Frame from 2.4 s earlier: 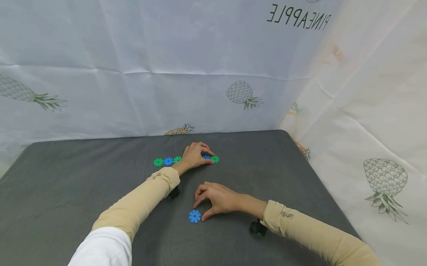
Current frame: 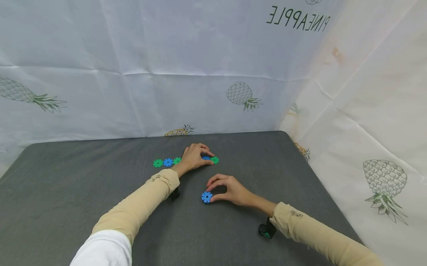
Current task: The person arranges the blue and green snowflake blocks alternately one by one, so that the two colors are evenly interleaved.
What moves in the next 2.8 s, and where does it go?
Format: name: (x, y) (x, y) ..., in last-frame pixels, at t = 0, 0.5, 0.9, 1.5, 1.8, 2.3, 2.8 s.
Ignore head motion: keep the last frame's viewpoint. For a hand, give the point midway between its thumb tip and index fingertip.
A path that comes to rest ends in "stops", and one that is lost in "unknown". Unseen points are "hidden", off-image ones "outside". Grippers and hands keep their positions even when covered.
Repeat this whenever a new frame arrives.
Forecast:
blue snowflake block: (207, 197) (217, 179) (222, 170) (225, 162) stops
right hand: (207, 199) (218, 181) (224, 171) (227, 164) stops

